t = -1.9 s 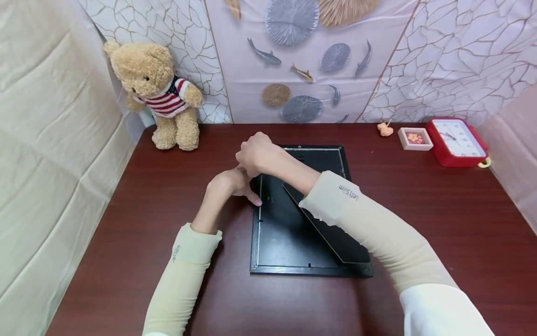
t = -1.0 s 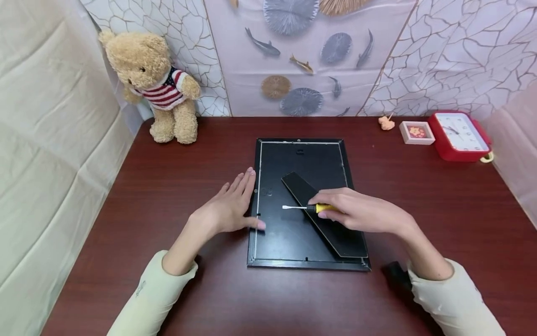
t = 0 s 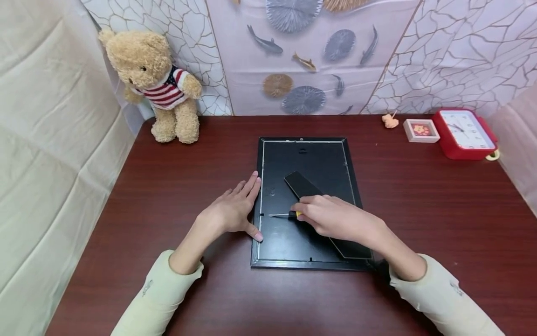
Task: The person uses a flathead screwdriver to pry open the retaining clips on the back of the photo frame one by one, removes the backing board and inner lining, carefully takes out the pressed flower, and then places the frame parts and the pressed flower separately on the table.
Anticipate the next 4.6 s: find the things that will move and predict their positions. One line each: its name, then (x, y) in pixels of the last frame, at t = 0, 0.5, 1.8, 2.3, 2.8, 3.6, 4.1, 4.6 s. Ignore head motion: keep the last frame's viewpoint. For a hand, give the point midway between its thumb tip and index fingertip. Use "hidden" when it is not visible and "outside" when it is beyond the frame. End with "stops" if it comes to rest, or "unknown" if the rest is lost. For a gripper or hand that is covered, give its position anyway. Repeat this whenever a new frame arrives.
yellow-handled flathead screwdriver: (294, 215) (285, 215) (268, 212) (277, 196) (286, 179) (355, 144) (390, 169) (399, 192)
left hand: (267, 207) (268, 206) (269, 207) (269, 212) (267, 207) (261, 233) (253, 201) (250, 180)
right hand: (300, 215) (296, 217) (284, 212) (264, 209) (294, 180) (350, 145) (388, 177) (403, 205)

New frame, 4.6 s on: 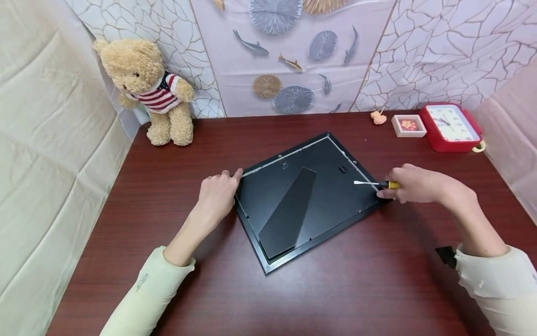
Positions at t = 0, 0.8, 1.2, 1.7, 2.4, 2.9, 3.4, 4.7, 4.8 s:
yellow-handled flathead screwdriver: (384, 185) (381, 213) (352, 190) (272, 188) (260, 192) (259, 191) hidden hidden hidden
left hand: (241, 178) (249, 175) (251, 180) (245, 189) (245, 189) (245, 189) (246, 191) (241, 201) (240, 201)
right hand: (389, 198) (390, 223) (352, 200) (281, 192) (269, 193) (266, 190) (249, 186) (230, 191) (229, 191)

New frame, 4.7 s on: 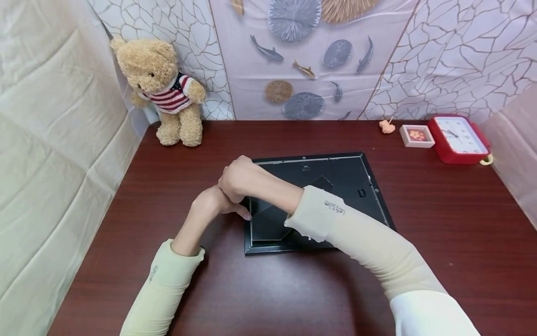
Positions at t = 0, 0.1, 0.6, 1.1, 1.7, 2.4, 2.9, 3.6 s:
yellow-handled flathead screwdriver: hidden hidden hidden hidden hidden (334, 140) (444, 197) (451, 203)
left hand: (250, 204) (249, 204) (256, 200) (256, 196) (250, 203) (256, 192) stops
right hand: (240, 194) (239, 194) (248, 190) (251, 187) (236, 194) (338, 151) (440, 195) (452, 197)

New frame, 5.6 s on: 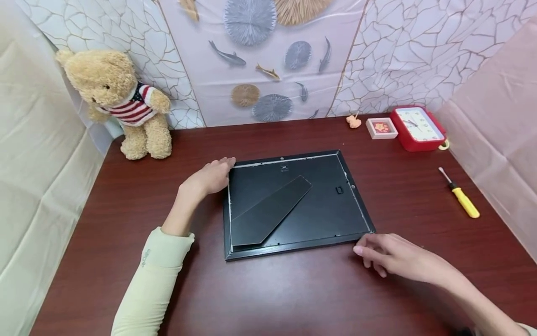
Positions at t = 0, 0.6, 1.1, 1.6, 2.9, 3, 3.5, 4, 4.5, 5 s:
black photo frame: (291, 203) (284, 208) (285, 207) (278, 200) stops
black backing board with stand: (291, 203) (284, 207) (286, 205) (278, 199) stops
left hand: (236, 167) (222, 210) (235, 254) (237, 259) (238, 178) (237, 178) (235, 180) (233, 185) stops
right hand: (363, 255) (350, 213) (331, 185) (316, 171) (283, 183) (282, 183) (283, 183) (282, 184) (320, 181) (323, 189)

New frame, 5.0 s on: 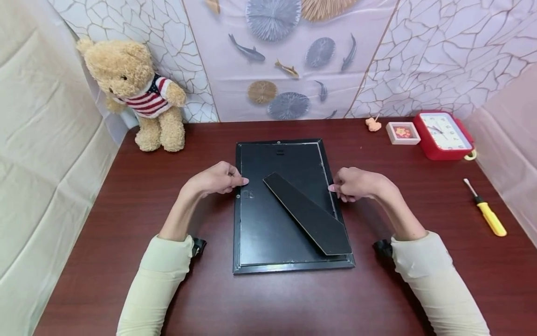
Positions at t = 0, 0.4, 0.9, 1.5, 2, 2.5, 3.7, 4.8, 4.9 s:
black backing board with stand: (288, 202) (287, 196) (286, 194) (279, 192) (296, 181) (356, 189) (423, 217) (429, 226) (429, 226)
left hand: (246, 185) (251, 181) (251, 173) (243, 168) (260, 163) (316, 171) (406, 207) (398, 185) (376, 172)
right hand: (339, 195) (338, 194) (338, 195) (337, 192) (346, 169) (406, 181) (468, 204) (451, 189) (431, 187)

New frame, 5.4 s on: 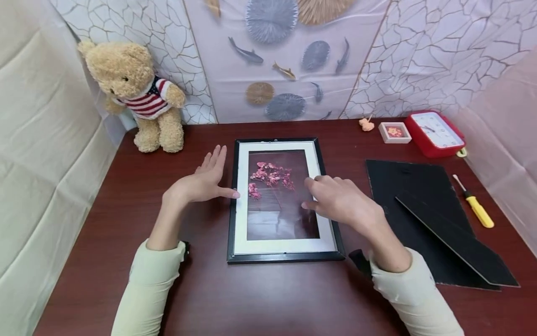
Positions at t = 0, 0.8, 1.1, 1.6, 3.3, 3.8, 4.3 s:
pink pressed flower sprig: (284, 179) (284, 179) (283, 178) (285, 181) (362, 140) stops
left hand: (239, 167) (242, 179) stops
right hand: (314, 202) (302, 199) (307, 196) (314, 196) (380, 152) (370, 142) (293, 184)

